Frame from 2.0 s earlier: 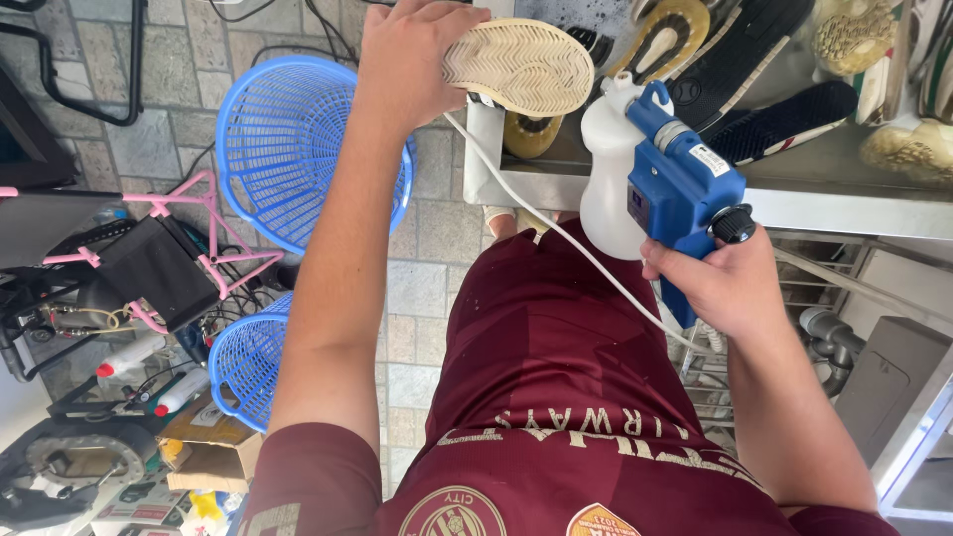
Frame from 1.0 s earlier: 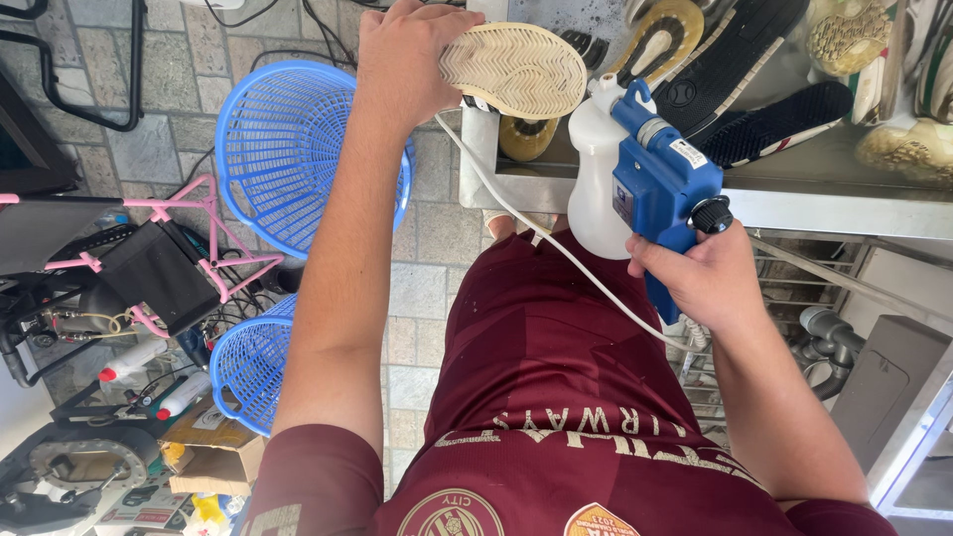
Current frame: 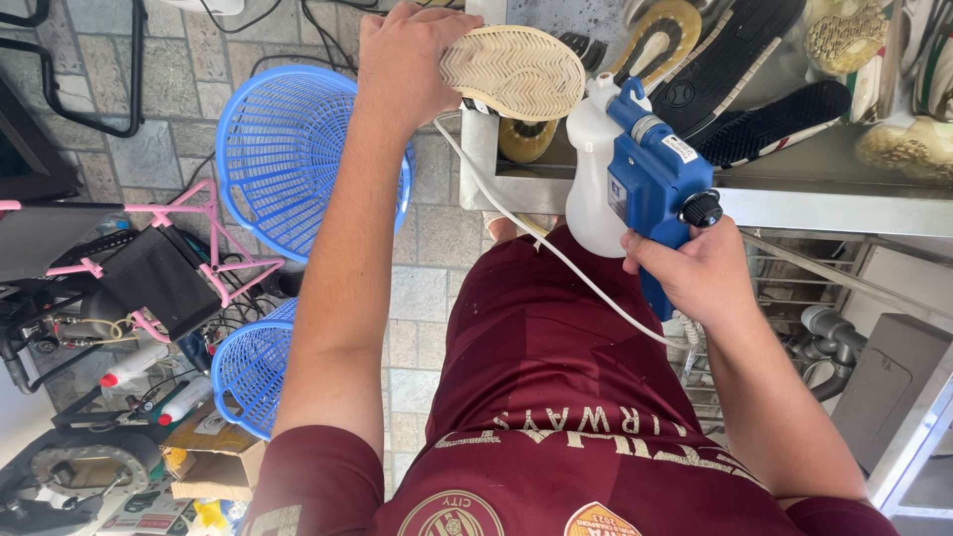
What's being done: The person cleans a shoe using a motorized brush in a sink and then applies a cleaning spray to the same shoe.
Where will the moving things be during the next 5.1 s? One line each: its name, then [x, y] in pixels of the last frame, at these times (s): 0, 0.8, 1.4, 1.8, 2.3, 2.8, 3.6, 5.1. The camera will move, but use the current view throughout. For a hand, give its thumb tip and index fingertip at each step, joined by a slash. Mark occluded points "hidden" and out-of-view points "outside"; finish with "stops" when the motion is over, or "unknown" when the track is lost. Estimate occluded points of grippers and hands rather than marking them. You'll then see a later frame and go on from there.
blue spray gun with white bottle: [640, 174] [638, 179] [639, 181] [638, 182] [649, 179] [650, 175] [654, 179] [655, 187]
left hand: [453, 102]/[474, 20] [454, 103]/[477, 20] [457, 99]/[478, 20] [460, 92]/[480, 17] [458, 94]/[476, 19] [457, 92]/[477, 18] [460, 93]/[475, 21] [460, 133]/[428, 64]

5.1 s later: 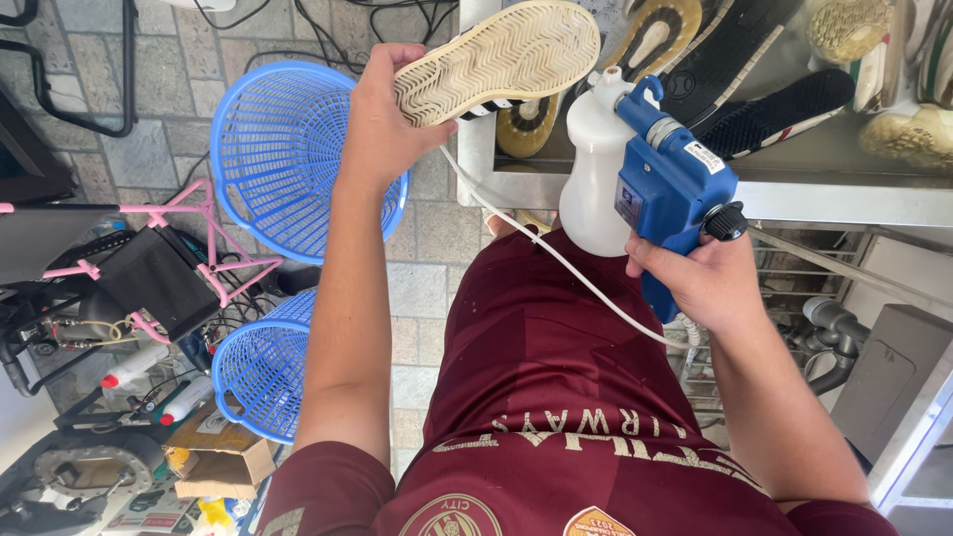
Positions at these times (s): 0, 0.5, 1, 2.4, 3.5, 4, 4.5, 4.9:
blue spray gun with white bottle: [652, 177] [646, 178] [638, 173] [631, 170] [624, 168] [610, 175] stops
right hand: [636, 248]/[646, 213] [632, 248]/[641, 212] [628, 245]/[637, 209] [617, 241]/[628, 207] [614, 241]/[622, 210] [605, 250]/[610, 231] stops

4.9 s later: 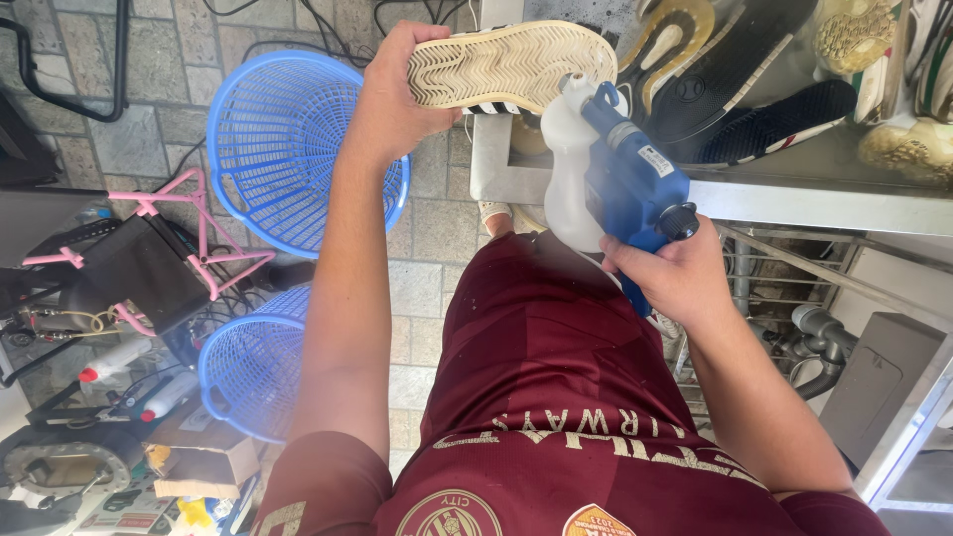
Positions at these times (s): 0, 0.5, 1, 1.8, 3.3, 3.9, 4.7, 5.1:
striped sneaker with cream sole: [512, 67] [512, 46] [506, 48] [525, 32] [531, 33] stops
blue spray gun with white bottle: [618, 173] [633, 177] [675, 164] [644, 154] [632, 153] stops
left hand: [462, 111]/[441, 36] [474, 107]/[438, 31] [477, 113]/[440, 43] [497, 106]/[456, 30] [511, 104]/[464, 45] stops
right hand: [610, 248]/[614, 229] [628, 249]/[629, 210] [647, 223]/[655, 220] [643, 229]/[645, 213] [641, 229]/[641, 219] stops

